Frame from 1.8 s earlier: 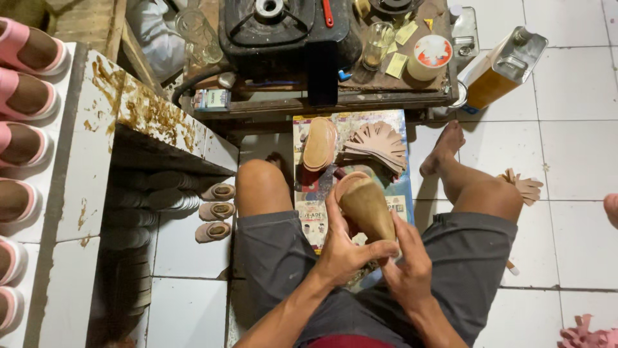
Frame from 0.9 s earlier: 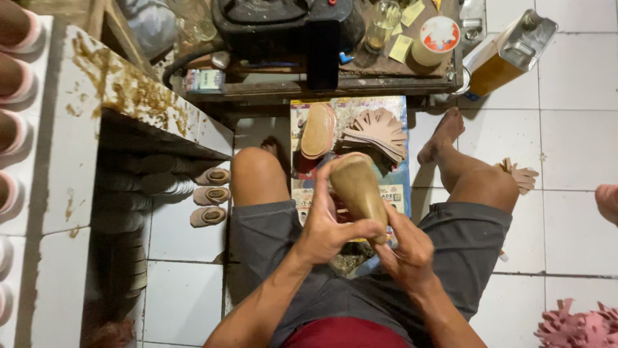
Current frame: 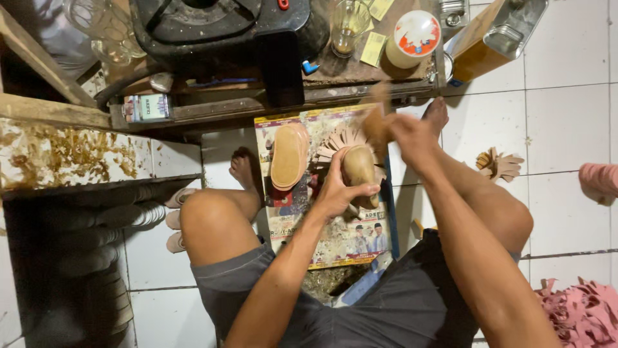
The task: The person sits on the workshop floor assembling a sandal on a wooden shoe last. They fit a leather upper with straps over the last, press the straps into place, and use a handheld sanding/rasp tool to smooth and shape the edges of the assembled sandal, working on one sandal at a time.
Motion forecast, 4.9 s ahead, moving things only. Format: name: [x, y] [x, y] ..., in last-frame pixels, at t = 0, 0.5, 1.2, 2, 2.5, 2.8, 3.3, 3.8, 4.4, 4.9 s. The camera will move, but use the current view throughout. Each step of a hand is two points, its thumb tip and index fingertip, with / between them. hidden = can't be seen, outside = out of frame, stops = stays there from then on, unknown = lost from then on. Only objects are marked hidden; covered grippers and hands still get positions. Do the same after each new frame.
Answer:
wooden shoe last: [360, 172] [350, 202] [334, 237] outside outside outside outside outside stops
tan sandal insole: [334, 204] [340, 186] hidden hidden hidden hidden hidden hidden hidden hidden
beige leather upper with straps: [377, 121] [397, 205] [374, 259] outside outside outside outside outside outside outside
left hand: [392, 180]/[363, 126] [376, 244]/[336, 164] [352, 276]/[310, 197] outside/[340, 293] outside/[336, 340] outside outside outside outside outside
right hand: [376, 111]/[371, 101] [371, 241]/[385, 211] [363, 275]/[375, 242] [354, 326]/[359, 270] outside/[344, 336] outside outside outside outside outside

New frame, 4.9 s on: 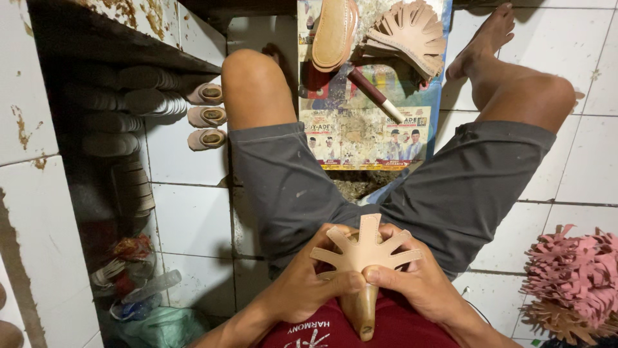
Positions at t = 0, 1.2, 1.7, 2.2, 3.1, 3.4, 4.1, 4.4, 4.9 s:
wooden shoe last: [360, 296] [345, 297] [335, 297] [325, 307] [341, 297] [354, 295] [388, 296] [376, 267] [351, 264]
tan sandal insole: hidden hidden [342, 284] [332, 287] hidden hidden [373, 274] stops
beige leather upper with straps: [366, 254] [337, 263] [319, 267] [312, 276] [335, 269] [364, 257] [413, 265] [395, 231] [363, 226]
left hand: [359, 278]/[357, 242] [330, 286]/[324, 246] [313, 286]/[317, 240] [301, 300]/[305, 251] [328, 303]/[331, 257] [358, 286]/[360, 240] [364, 265]/[366, 265] [349, 234]/[355, 230] [325, 232]/[342, 223]
right hand: [372, 271]/[367, 237] [366, 281]/[356, 268] [360, 269]/[350, 272] [350, 275]/[344, 278] [364, 276]/[337, 196] [367, 279]/[358, 238] [433, 281]/[410, 242] [407, 246]/[392, 213] [374, 247]/[364, 212]

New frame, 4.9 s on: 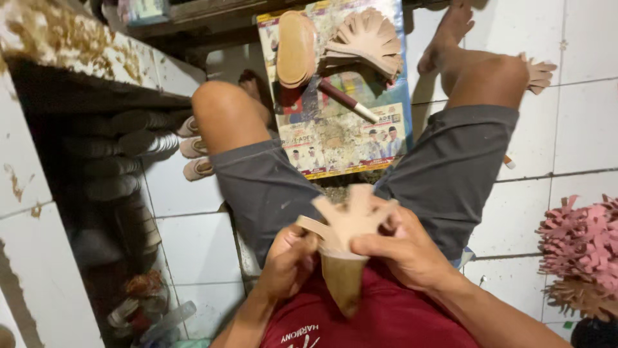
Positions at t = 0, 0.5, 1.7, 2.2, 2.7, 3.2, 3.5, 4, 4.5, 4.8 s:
wooden shoe last: [343, 263] [383, 293] [350, 308] [351, 313] [352, 313] [349, 313] [349, 314] [361, 323] [355, 325] [344, 304]
tan sandal insole: [366, 274] [365, 277] hidden [346, 273] [346, 272] hidden hidden hidden [350, 305] [332, 269]
beige leather upper with straps: [349, 224] [398, 262] [354, 274] [363, 286] [362, 284] [355, 287] [356, 287] [369, 315] [365, 323] [348, 282]
left hand: [314, 237]/[329, 226] [354, 263]/[362, 263] [353, 284]/[345, 253] [359, 303]/[352, 268] [358, 305]/[347, 258] [354, 299]/[344, 262] [355, 300]/[344, 264] [368, 338]/[352, 300] [360, 342]/[346, 309] [345, 297]/[336, 254]
right hand: [360, 243]/[349, 211] [421, 271]/[392, 236] [367, 253]/[362, 237] [353, 246]/[364, 253] [353, 246]/[360, 252] [368, 266]/[355, 247] [376, 261]/[359, 256] [394, 308]/[381, 287] [387, 317]/[375, 293] [392, 254]/[350, 245]

